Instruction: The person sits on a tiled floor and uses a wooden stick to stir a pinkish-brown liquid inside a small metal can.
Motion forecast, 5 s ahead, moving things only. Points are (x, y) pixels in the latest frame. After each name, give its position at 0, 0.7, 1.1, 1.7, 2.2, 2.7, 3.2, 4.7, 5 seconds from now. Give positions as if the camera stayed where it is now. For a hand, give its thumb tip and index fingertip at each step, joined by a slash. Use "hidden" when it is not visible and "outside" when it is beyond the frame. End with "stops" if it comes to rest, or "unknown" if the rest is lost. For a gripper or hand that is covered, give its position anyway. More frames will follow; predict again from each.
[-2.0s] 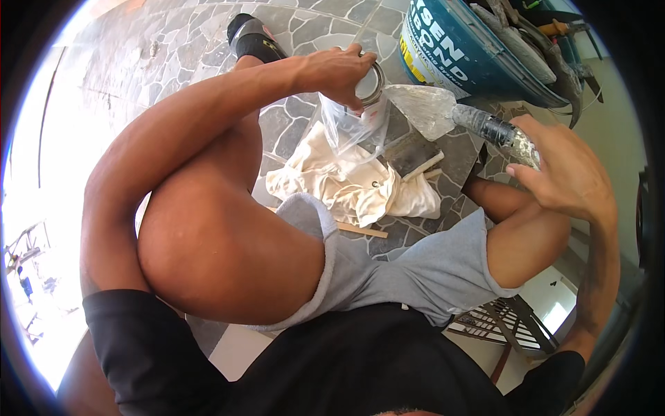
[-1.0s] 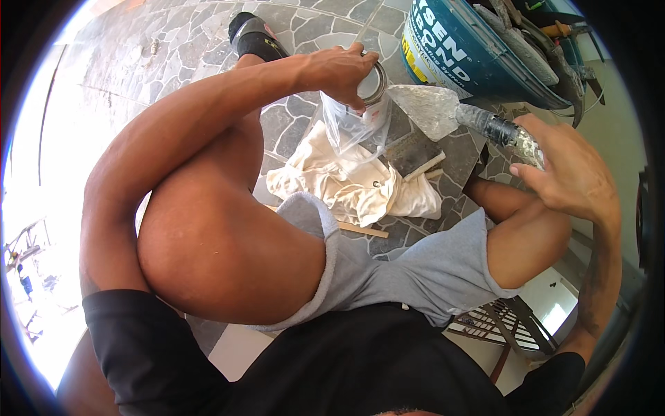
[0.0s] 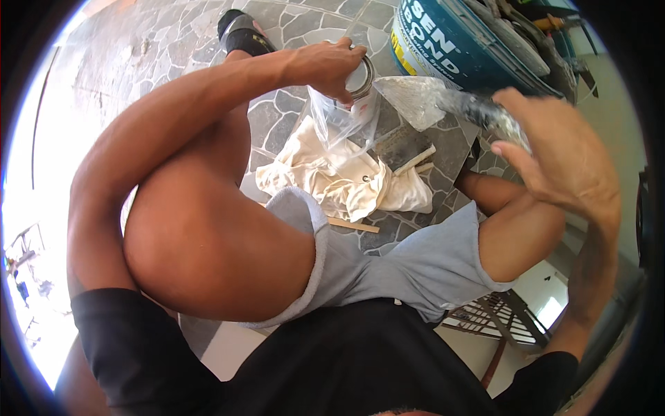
metal trowel with taped handle: (442, 102) (428, 127) (435, 115) (441, 105) (427, 107) (440, 98) (448, 100) (551, 39) hidden
round metal can lid: (354, 75) (354, 76) (353, 73) (358, 72) (351, 69) (341, 57) (342, 50) (327, 5) (315, 27)
small metal can in a clear plastic bag: (347, 96) (351, 92) (349, 91) (354, 89) (348, 88) (339, 82) stops
left hand: (348, 103)/(361, 49) (340, 99)/(357, 47) (339, 94)/(352, 45) (344, 96)/(356, 45) (340, 98)/(356, 44) (330, 82)/(347, 40) (334, 63)/(341, 30) outside/(335, 1) (319, 14)/(324, 0)
right hand: (510, 147)/(504, 103) (467, 180)/(469, 157) (480, 162)/(491, 146) (489, 154)/(494, 128) (469, 158)/(472, 137) (477, 156)/(476, 132) (487, 159)/(487, 127) (580, 73)/(581, 72) (556, 125)/(558, 105)

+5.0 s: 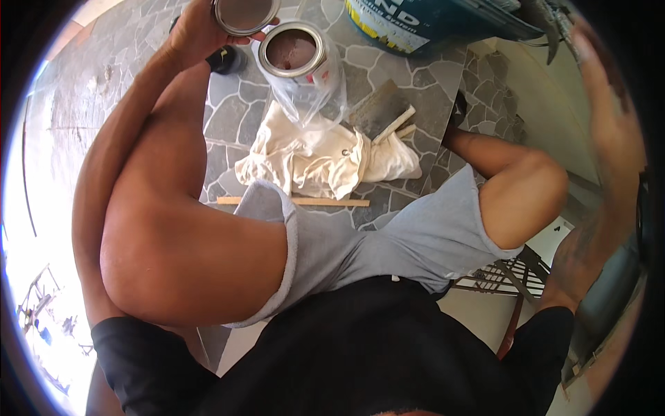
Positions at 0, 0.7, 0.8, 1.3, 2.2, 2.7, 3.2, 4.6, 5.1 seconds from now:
round metal can lid: (246, 10) (300, 145) stops
flat wooden stick: (296, 201) (297, 200) (299, 201) (335, 190) (458, 104) (477, 114) (507, 104) (431, 116) (435, 106)
left hand: outside (322, 130)/(315, 143) (323, 124)/(313, 140) (314, 109)/(280, 114) (432, 112)/(391, 143) (363, 152)/(347, 145) (327, 163)/(335, 127) (442, 29)/(433, 19) outside
right hand: (542, 63)/(542, 42) (362, 207)/(359, 202) (361, 206)/(359, 201) (392, 190)/(396, 184) (544, 85)/(506, 89) (552, 101)/(529, 106) (491, 100)/(470, 109) (418, 156)/(429, 157) (415, 148)/(440, 150)

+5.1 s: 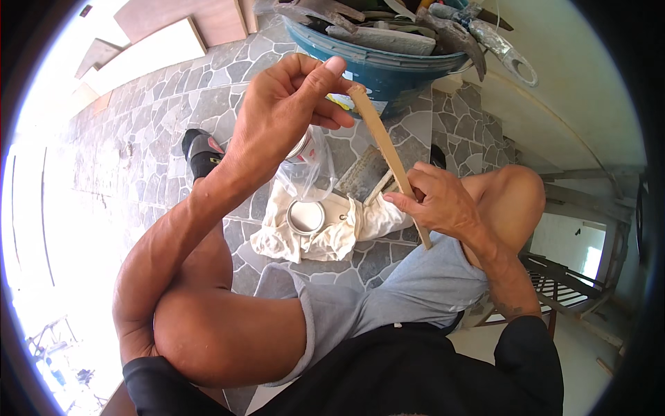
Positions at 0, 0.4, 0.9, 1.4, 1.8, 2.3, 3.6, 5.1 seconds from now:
small metal can in a clear plastic bag: (301, 146) (301, 146) (301, 146) (301, 146) (301, 146) (301, 146) (301, 146) (289, 140)
flat wooden stick: (393, 161) (378, 140) (392, 129) (332, 77) (271, 64) (281, 71) (286, 66) (267, 67)
left hand: (348, 75)/(341, 79) (338, 67)/(331, 68) (300, 99)/(306, 99) (288, 214)/(281, 210) (289, 208)/(281, 203) (289, 195)/(283, 193) (306, 189)/(299, 190) (267, 127)/(274, 127)
right hand: (388, 201)/(412, 196) (396, 206)/(408, 183) (501, 135)/(447, 115) (306, 98)/(303, 92) (255, 113)/(258, 100) (259, 111)/(275, 105) (265, 93)/(288, 100) (242, 74)/(244, 87)

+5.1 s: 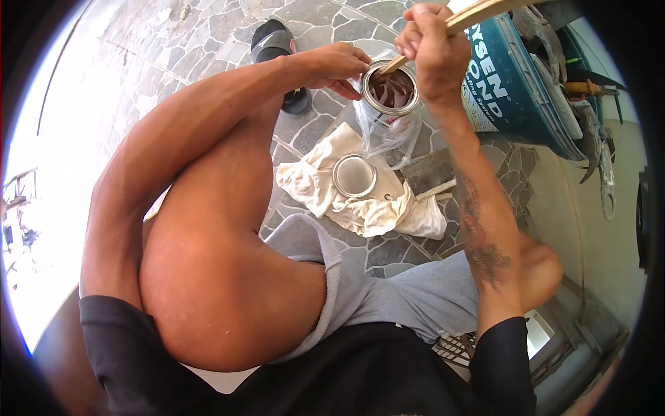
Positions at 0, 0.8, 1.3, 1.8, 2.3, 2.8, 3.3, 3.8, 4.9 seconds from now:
small metal can in a clear plastic bag: (391, 96) (395, 101) (399, 103) (401, 105) (402, 112) (404, 116) (402, 113) (405, 114) (414, 154)
flat wooden stick: (449, 26) (456, 64) (464, 53) (463, 44) (469, 43) (452, 58) (469, 68) (469, 60) (503, 134)
left hand: (372, 67)/(374, 71) (379, 84)/(379, 75) (381, 87)/(385, 76) (381, 89)/(382, 77) (387, 90)/(390, 90) (393, 97)/(393, 97) (397, 96)/(391, 90) (393, 89)/(390, 85) (379, 161)/(421, 114)
right hand: (420, 9)/(407, 20) (425, 46)/(407, 54) (429, 34)/(418, 39) (434, 20)/(418, 29) (445, 22)/(427, 30) (428, 49)/(417, 53) (439, 46)/(421, 46) (433, 42)/(418, 43) (468, 99)/(445, 102)

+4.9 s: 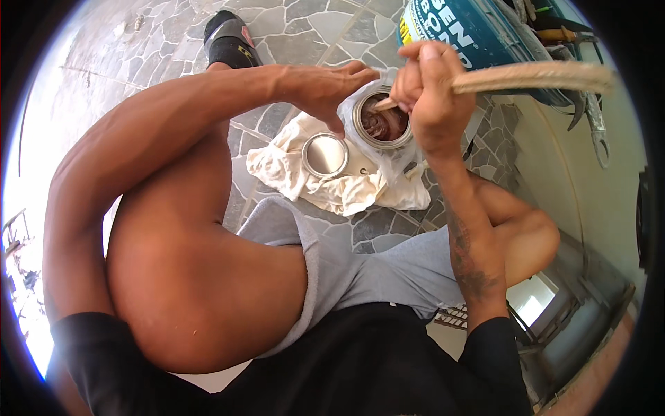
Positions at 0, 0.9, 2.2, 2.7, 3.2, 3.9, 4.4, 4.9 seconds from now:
flat wooden stick: (473, 81) (468, 136) (470, 67) (465, 77) (471, 93) (484, 49) (487, 65) (487, 86)
left hand: (345, 133)/(383, 78) (344, 136)/(396, 81) (360, 141)/(398, 92) (359, 144)/(393, 99) (359, 144)/(396, 98) (366, 143)/(401, 94) stops
right hand: (426, 49)/(401, 56) (430, 86)/(409, 88) (480, 43)/(433, 57) (439, 66)/(398, 83) (454, 81)/(409, 86) (481, 37)/(423, 45) (451, 45)/(413, 60) (443, 65)/(411, 69)

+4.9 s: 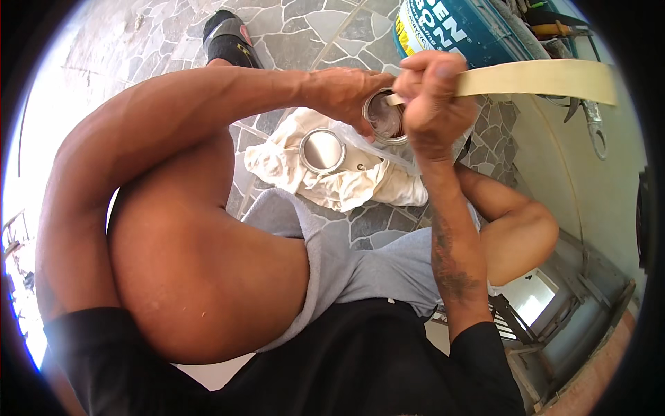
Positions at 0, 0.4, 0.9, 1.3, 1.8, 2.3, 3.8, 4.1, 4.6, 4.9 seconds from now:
flat wooden stick: (481, 80) (516, 103) (512, 100) (492, 97) (496, 79) (509, 93) (471, 49) (430, 78) (431, 78) (474, 75)
right hand: (435, 60)/(404, 64) (513, 82)/(454, 70) (532, 73)/(473, 69) (485, 68)/(442, 80) (474, 52)/(437, 69) (488, 59)/(451, 76) (449, 21)/(418, 41) (390, 67)/(374, 83) (383, 67)/(377, 83) (425, 56)/(414, 69)

